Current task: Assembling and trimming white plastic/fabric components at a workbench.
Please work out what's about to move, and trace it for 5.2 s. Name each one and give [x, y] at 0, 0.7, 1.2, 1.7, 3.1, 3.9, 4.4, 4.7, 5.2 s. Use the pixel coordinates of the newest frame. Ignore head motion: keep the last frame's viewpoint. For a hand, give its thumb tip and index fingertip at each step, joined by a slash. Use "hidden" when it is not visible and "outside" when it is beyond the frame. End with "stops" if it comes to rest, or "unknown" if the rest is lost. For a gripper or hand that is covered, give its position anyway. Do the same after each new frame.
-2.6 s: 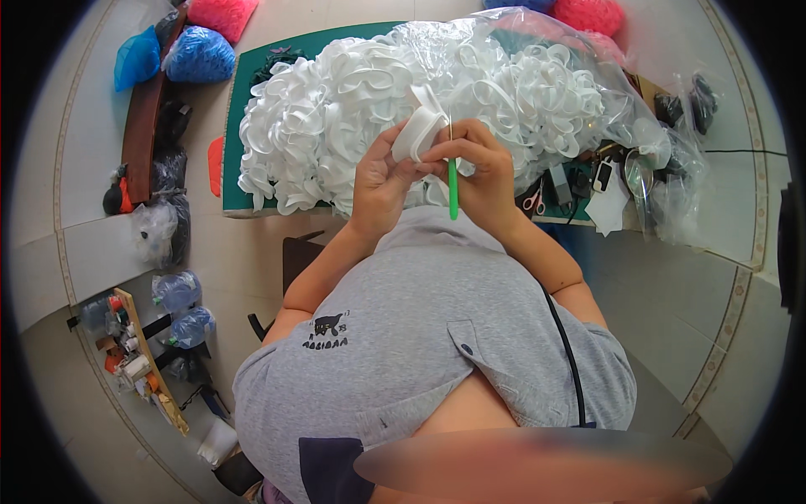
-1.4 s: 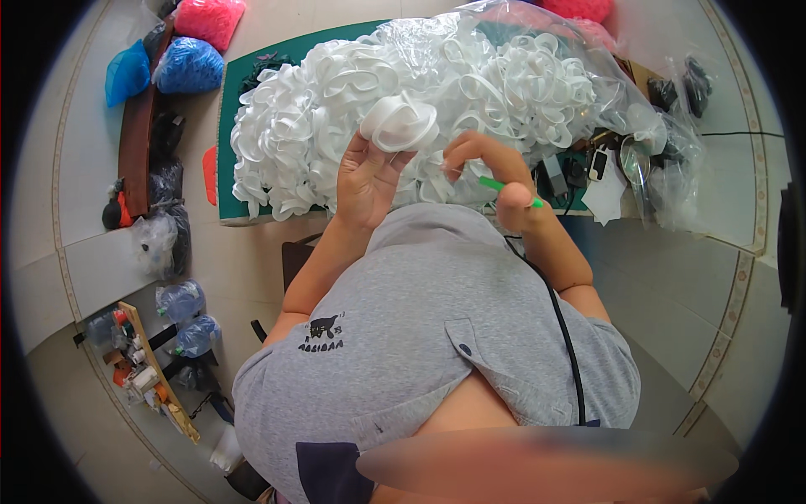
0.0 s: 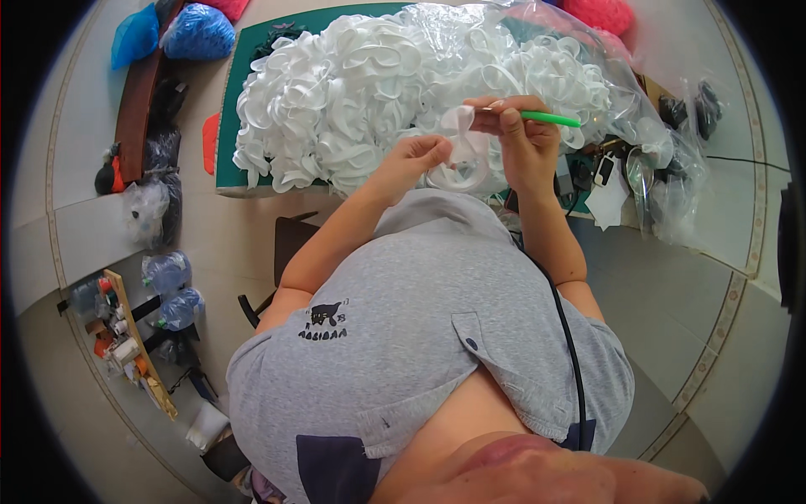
green-handled trimming knife: [542, 117] [531, 166] [484, 170] [491, 179] [515, 147] [492, 155] [508, 155] [496, 169] [490, 180]
white goggle gasket: [463, 149] [455, 134] [447, 159] [462, 168] [459, 147] [483, 144] hidden hidden hidden
white goggle gasket: hidden hidden hidden hidden hidden hidden [441, 138] [444, 138] [456, 168]
left hand: [442, 141]/[457, 152] [424, 134]/[445, 122] [437, 144]/[434, 146] [459, 149]/[466, 145] [422, 132]/[429, 129] [437, 163]/[436, 156] [431, 149]/[426, 138] [427, 143]/[432, 130] [452, 154]/[454, 151]
right hand: [511, 111]/[495, 105] [500, 143]/[506, 128] [473, 145]/[481, 141] [480, 162]/[490, 155] [484, 141]/[501, 139] [483, 139]/[493, 135] [487, 145]/[486, 145] [464, 161]/[474, 155] [470, 148]/[475, 146]

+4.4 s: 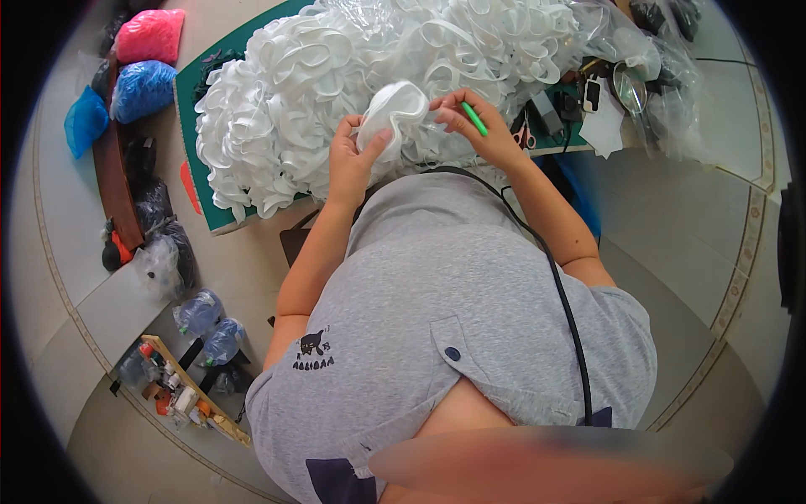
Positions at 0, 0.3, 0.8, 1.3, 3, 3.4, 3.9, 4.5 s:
green-handled trimming knife: [472, 117] [456, 144] [454, 157] [437, 166] [447, 169] [549, 114] [600, 104] [554, 123]
white goggle gasket: [394, 121] [390, 127] [413, 156] [384, 122] [364, 123] [382, 116] [446, 133] [427, 147]
left hand: [388, 135]/[380, 124] [373, 140]/[377, 120] [404, 143]/[406, 137] [384, 142]/[376, 148] [359, 145]/[355, 124] [338, 158]/[333, 137] [402, 156]/[414, 154] [389, 151]/[427, 125]
right hand: [445, 114]/[446, 113] [419, 146]/[427, 136] [421, 129]/[426, 125] [403, 141]/[401, 128] [396, 161]/[390, 150] [512, 67]/[505, 56] [576, 67]/[565, 59] [519, 108]/[502, 105]

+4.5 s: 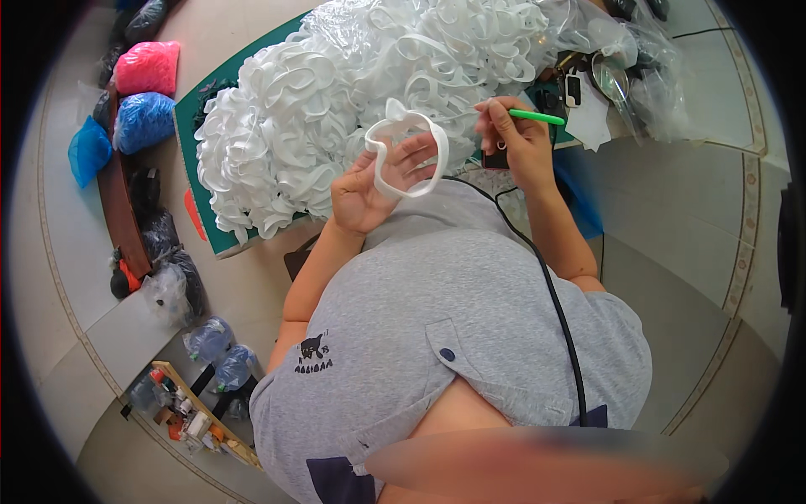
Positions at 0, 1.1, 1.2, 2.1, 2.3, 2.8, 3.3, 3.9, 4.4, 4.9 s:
green-handled trimming knife: [530, 116] [544, 119] [541, 150] [439, 121] [425, 122] [522, 39] [500, 23] [471, 91] [495, 96] [498, 16]
white goggle gasket: [407, 151] [389, 161] [356, 155] [409, 163] [415, 167] hidden hidden hidden hidden hidden
white goggle gasket: hidden hidden hidden hidden hidden hidden hidden [386, 128] [391, 123] [453, 7]
left hand: [370, 159]/[405, 131] [392, 155]/[381, 128] [347, 139]/[350, 119] [406, 161]/[392, 123] [412, 159]/[383, 118] [375, 153]/[366, 141] [390, 146]/[395, 129] [330, 145]/[335, 119] [322, 146]/[324, 121] [380, 163]/[378, 142]
right hand: [494, 105]/[478, 106] [504, 115]/[506, 114] [519, 151]/[526, 152] [408, 137]/[427, 128] [397, 139]/[416, 127] [485, 30]/[499, 26] [475, 18]/[484, 16] [443, 86]/[446, 92] [458, 88]/[474, 93] outside/[478, 4]

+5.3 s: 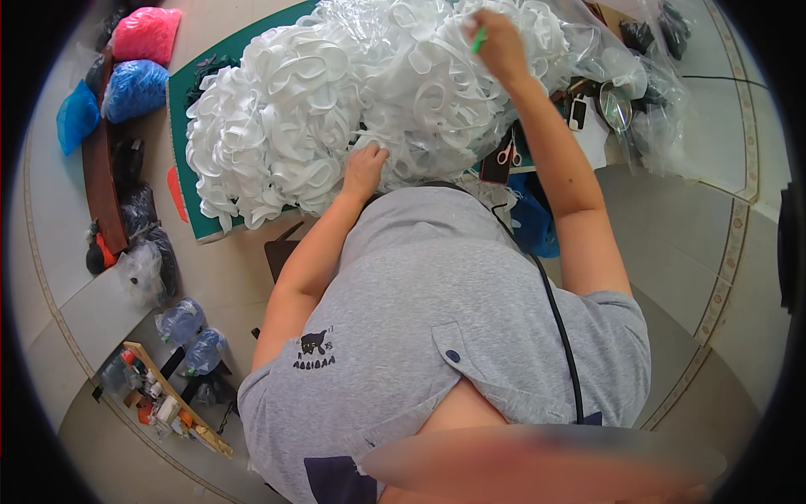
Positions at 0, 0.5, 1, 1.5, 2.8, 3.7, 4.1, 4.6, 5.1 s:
green-handled trimming knife: [479, 40] [524, 115] [563, 201] [395, 178] [434, 133] [442, 205] [567, 130] [577, 183] [476, 169]
white goggle gasket: [369, 144] [361, 156] [366, 165] [332, 202] [361, 178] [400, 183] [375, 193] [387, 149] [377, 148]
left hand: [382, 165]/[386, 161] [345, 158]/[342, 155] [350, 155]/[351, 149] [304, 189]/[307, 175] [327, 201]/[343, 165] [382, 181]/[392, 167] [346, 187]/[364, 160] [369, 165]/[382, 144] [381, 167]/[382, 142]
right hand: [474, 35]/[485, 33] [499, 101]/[517, 108] [548, 197]/[562, 198] [378, 198]/[390, 183] [400, 136]/[413, 126] [412, 187]/[401, 187] [546, 101]/[546, 89] [559, 169]/[544, 171] [429, 171]/[424, 162]

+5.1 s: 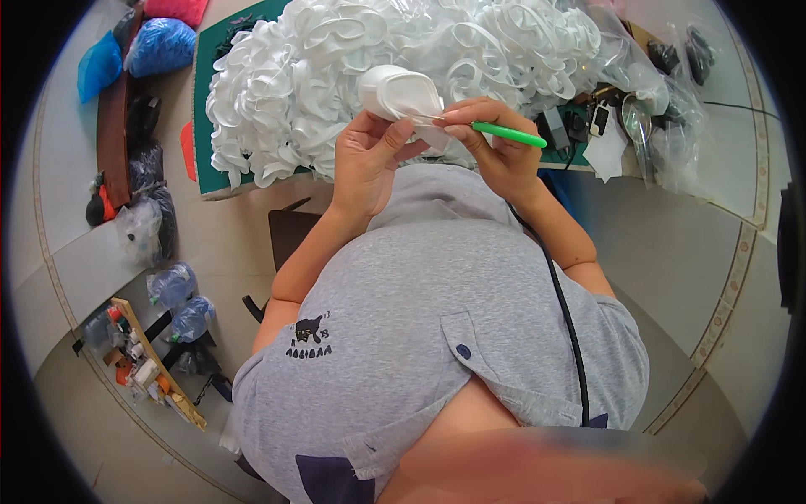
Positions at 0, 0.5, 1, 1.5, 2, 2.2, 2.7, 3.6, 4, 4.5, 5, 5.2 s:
green-handled trimming knife: [502, 132] [499, 132] [455, 139] [490, 118] [483, 130] [474, 130] [484, 124] [514, 127] [525, 96] [524, 154] [637, 181] [633, 198]
white goggle gasket: [403, 101] [408, 105] [408, 113] [421, 110] [433, 104] [426, 108] [437, 111] [427, 107] [458, 146] [432, 119] [438, 96] [405, 107]
thin white trimming scrap: hidden hidden hidden hidden hidden hidden hidden hidden hidden hidden [583, 142] [628, 173]
left hand: [405, 121]/[408, 99] [406, 126]/[404, 106] [389, 118]/[403, 96] [390, 117]/[400, 98] [410, 144]/[409, 87] [411, 142]/[413, 88] [409, 108]/[425, 102] [420, 113]/[424, 92] [444, 173]/[459, 152] [403, 97]/[433, 87] [362, 80]/[392, 68] [395, 71]/[421, 80]
right hand: [454, 130]/[450, 119] [461, 102]/[458, 91] [425, 119]/[426, 97] [462, 84]/[465, 76] [448, 108]/[450, 89] [447, 108]/[446, 92] [450, 98]/[454, 88] [463, 105]/[485, 102] [480, 78]/[499, 85] [467, 118]/[508, 128] [629, 157]/[634, 160] [615, 170]/[621, 171]

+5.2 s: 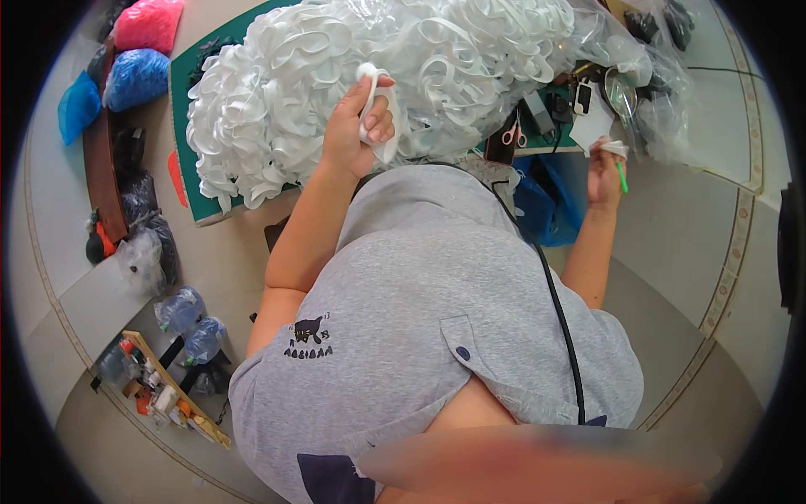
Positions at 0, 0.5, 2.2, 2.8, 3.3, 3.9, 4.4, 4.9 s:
green-handled trimming knife: [621, 174] [543, 177] [417, 145] [496, 114] [502, 117] [466, 127] [625, 149] [430, 147]
white goggle gasket: hidden hidden [401, 144] [434, 120] [388, 123] [363, 117] [330, 105] [366, 110]
left hand: [362, 80]/[389, 84] [405, 16]/[401, 12] [385, 167]/[390, 160] [364, 114]/[393, 117] [389, 137]/[368, 100] [345, 115]/[356, 102] [299, 110]/[302, 88] [338, 111]/[345, 87]
right hand: [599, 148]/[605, 148] [533, 176]/[546, 176] [408, 135]/[411, 131] [457, 121]/[473, 110] [447, 95]/[476, 101] [426, 90]/[446, 105] [612, 90]/[615, 104] [401, 118]/[412, 124]

